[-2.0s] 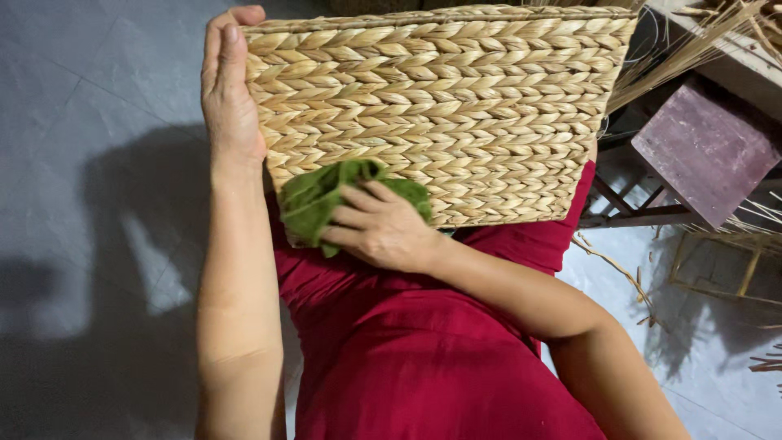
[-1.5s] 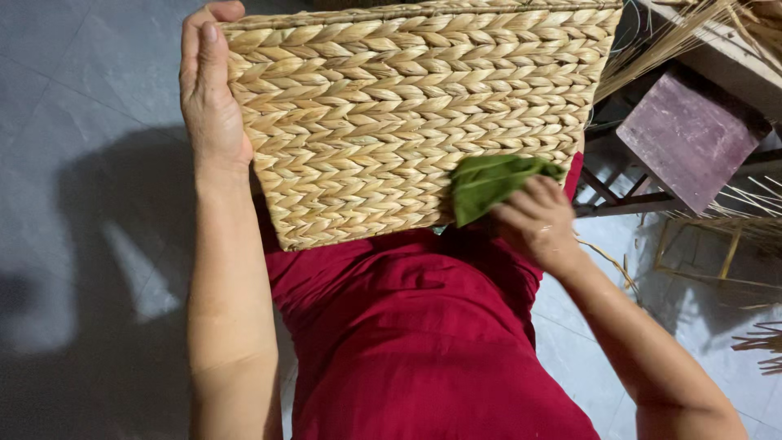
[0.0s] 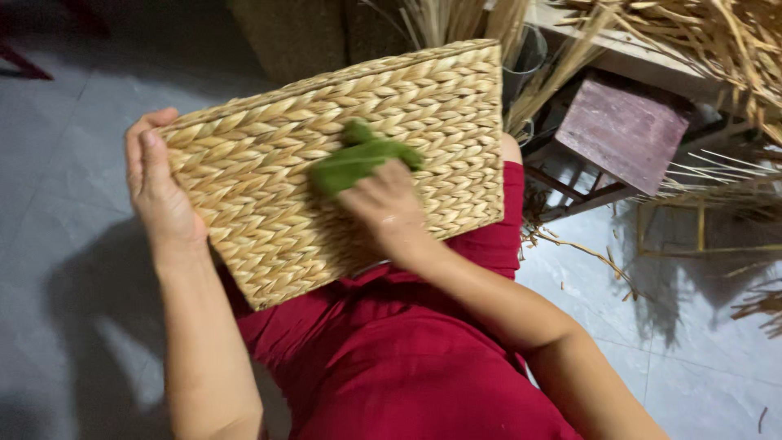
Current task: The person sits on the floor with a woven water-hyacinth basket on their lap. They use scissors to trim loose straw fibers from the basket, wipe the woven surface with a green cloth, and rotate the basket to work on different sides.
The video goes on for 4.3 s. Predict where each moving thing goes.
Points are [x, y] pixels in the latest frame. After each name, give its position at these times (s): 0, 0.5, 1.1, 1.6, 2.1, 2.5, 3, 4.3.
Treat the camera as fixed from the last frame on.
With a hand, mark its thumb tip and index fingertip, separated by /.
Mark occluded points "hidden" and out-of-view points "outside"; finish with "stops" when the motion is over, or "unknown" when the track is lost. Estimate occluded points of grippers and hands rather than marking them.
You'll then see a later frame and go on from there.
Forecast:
woven water-hyacinth basket: [342, 177] [336, 173] [351, 174] [368, 173] [376, 167] [348, 180] [298, 190] [294, 221]
green cloth: [360, 161] [404, 117] [345, 153] [501, 81] [320, 164] [422, 126] [562, 223] [568, 237]
small maroon wooden stool: [621, 137] [621, 137] [621, 137] [621, 137] [621, 137] [621, 137] [621, 137] [613, 175]
left hand: [143, 135]/[164, 124] [142, 133]/[159, 123] [153, 133]/[173, 120] [181, 125]/[201, 112] [176, 125]/[197, 111] [162, 136]/[177, 121] [76, 156]/[113, 151] [124, 283]/[127, 268]
right hand: [364, 208]/[339, 185] [418, 155]/[408, 125] [323, 183]/[290, 157] [504, 104]/[503, 62] [305, 202]/[264, 182] [438, 161]/[427, 137] [616, 192]/[580, 190] [611, 212]/[595, 200]

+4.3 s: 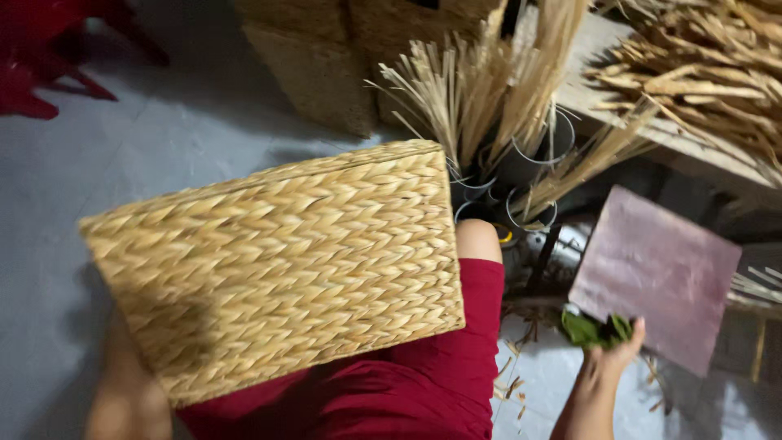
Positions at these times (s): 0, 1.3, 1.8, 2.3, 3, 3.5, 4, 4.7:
woven water-hyacinth basket: [287, 269] hidden hidden hidden [185, 257] [320, 248] [371, 235] [365, 228]
green cloth: [595, 330] hidden [452, 248] [439, 208] [417, 280] [491, 284] [505, 278] [481, 272]
small maroon wooden stool: [651, 279] [720, 229] [235, 235] [331, 224] [374, 239] hidden hidden hidden
right hand: [651, 314]/[633, 293] [727, 128]/[757, 85] [398, 240]/[397, 178] [370, 243]/[370, 211] [385, 279]/[384, 255] [502, 239]/[501, 206] [519, 232]/[521, 208] [491, 229]/[492, 204]

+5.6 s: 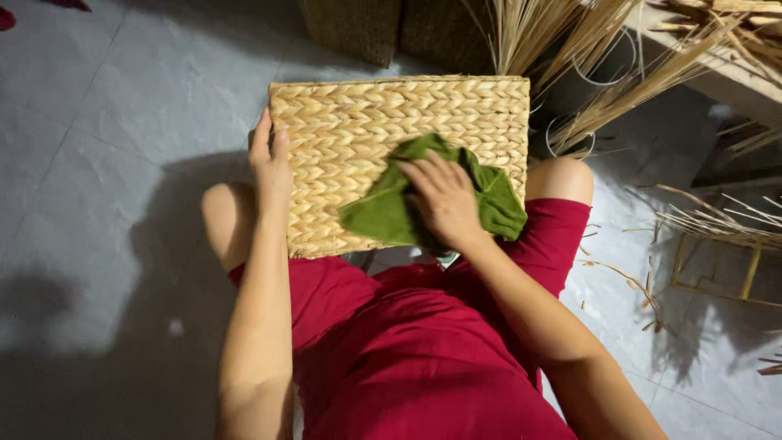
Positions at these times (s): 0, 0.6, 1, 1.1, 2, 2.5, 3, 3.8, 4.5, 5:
woven water-hyacinth basket: [401, 165] [402, 173] [413, 157] [415, 158] [421, 156] [414, 160] [405, 162] [400, 167] [414, 164] [420, 157]
green cloth: [428, 196] [595, 134] [327, 191] [342, 194] [364, 190] [495, 187] [377, 184] [414, 141] [513, 116] [348, 132]
left hand: [283, 131]/[269, 106] [282, 144]/[271, 120] [290, 131]/[278, 106] [292, 131]/[278, 106] [292, 130]/[281, 106] [291, 134]/[281, 109] [281, 138]/[270, 114] [282, 143]/[270, 117] [296, 138]/[285, 112] [273, 127]/[287, 113]
right hand: [413, 198]/[407, 165] [661, 109]/[639, 78] [337, 188]/[332, 158] [335, 218]/[323, 191] [354, 230]/[339, 222] [487, 219]/[480, 191] [349, 206]/[335, 189] [401, 131]/[395, 121] [516, 116]/[525, 89] [314, 163]/[294, 134]

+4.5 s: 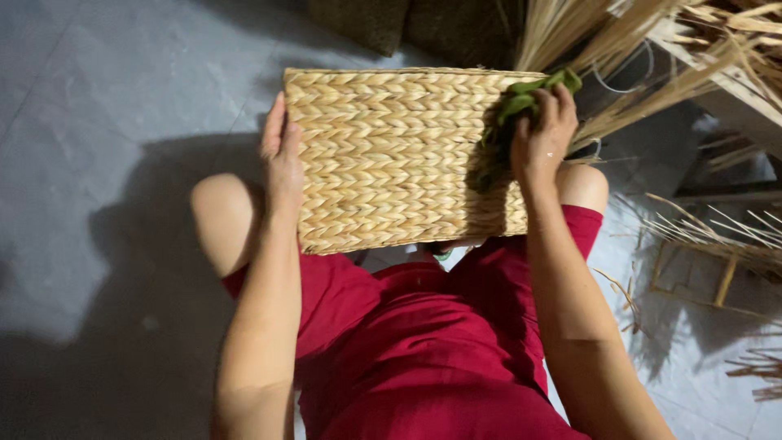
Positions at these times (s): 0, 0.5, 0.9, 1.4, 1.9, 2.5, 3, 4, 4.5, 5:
woven water-hyacinth basket: [415, 159] [422, 154] [420, 149] [424, 150] [420, 148] [420, 149] [422, 152] [412, 152] [435, 161] [435, 161]
green cloth: [519, 116] [353, 121] [505, 114] [356, 159] [513, 161] [389, 198] [496, 181] [454, 173] [425, 174] [421, 192]
left hand: [294, 124]/[282, 95] [270, 110]/[284, 96] [283, 107]/[298, 85] [272, 108]/[290, 84] [280, 110]/[288, 86] [273, 106]/[284, 82] [279, 112]/[282, 87] [298, 132]/[280, 111] [382, 162]/[381, 145] [421, 155]/[425, 157]
right hand: [522, 117]/[535, 90] [315, 152]/[295, 120] [506, 129]/[504, 100] [342, 209]/[318, 187] [493, 206]/[478, 182] [370, 260]/[341, 243] [460, 210]/[462, 188] [488, 160]/[465, 149] [454, 197]/[465, 144] [431, 220]/[426, 156]

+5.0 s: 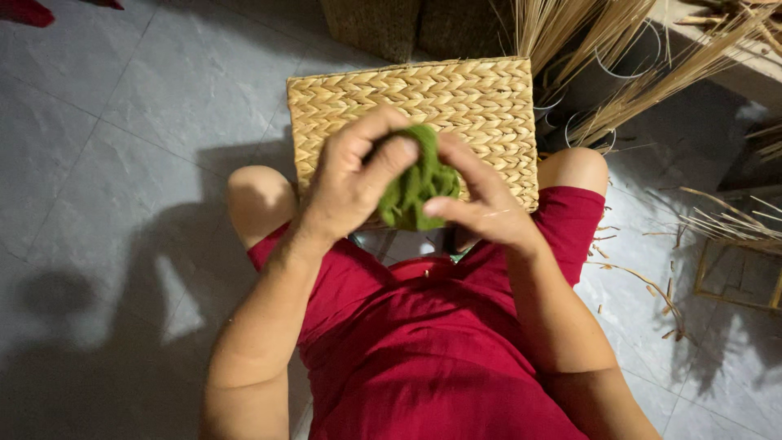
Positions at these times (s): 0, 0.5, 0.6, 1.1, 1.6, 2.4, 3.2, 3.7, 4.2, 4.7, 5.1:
green cloth: [415, 181] [347, 171] [357, 149] [401, 43] [404, 198] [400, 151] [422, 111] [412, 164] [411, 151] [466, 143] [467, 139]
left hand: [407, 143]/[413, 145] [280, 126]/[290, 126] [267, 88]/[277, 99] [151, 51]/[160, 39] [350, 253]/[348, 245] [354, 228]/[356, 211] [301, 134]/[292, 123] [336, 198]/[336, 193] [363, 186]/[335, 174] [470, 190]/[456, 145] [301, 96]/[265, 74]
right hand: [430, 210]/[425, 149] [455, 206]/[460, 191] [476, 159]/[481, 156] [677, 68]/[705, 43] [508, 251]/[497, 243] [476, 211]/[472, 190] [561, 121]/[558, 111] [513, 186]/[505, 182] [483, 177]/[478, 167] [527, 161]/[536, 139] [423, 179]/[429, 135]

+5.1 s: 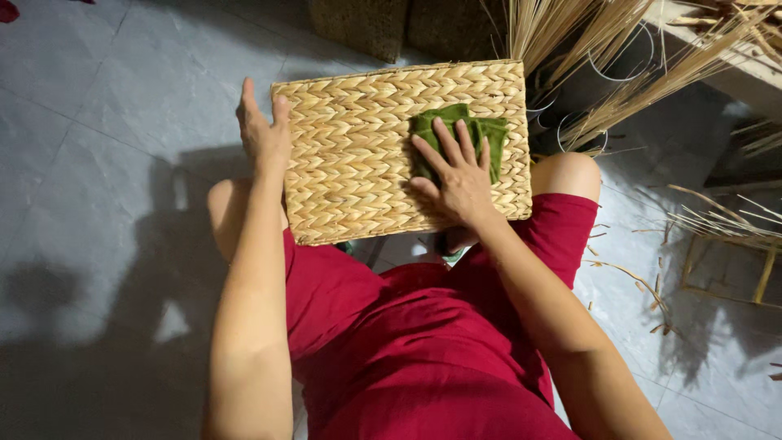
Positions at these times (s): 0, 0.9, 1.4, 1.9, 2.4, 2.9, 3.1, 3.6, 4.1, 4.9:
woven water-hyacinth basket: [401, 152] [401, 152] [401, 150] [400, 149] [403, 150] [410, 148] [414, 147] [429, 138] [420, 155] [407, 191]
green cloth: [458, 141] [362, 117] [449, 122] [385, 190] [427, 190] [456, 162] [555, 112] [577, 140] [586, 204] [302, 162]
left hand: [286, 96]/[248, 73] [288, 105]/[272, 87] [290, 103]/[277, 84] [285, 105]/[272, 86] [294, 94]/[275, 75] [313, 88]/[289, 61] [320, 82]/[294, 62] [300, 92]/[300, 76] [250, 137]/[257, 122] [261, 145]/[275, 134]
right hand: [414, 181]/[420, 137] [376, 148]/[357, 128] [447, 149]/[442, 137] [399, 231]/[383, 208] [431, 227]/[416, 209] [472, 192]/[457, 172] [559, 136]/[558, 114] [583, 136]/[580, 113] [594, 174]/[586, 157] [309, 217]/[278, 181]

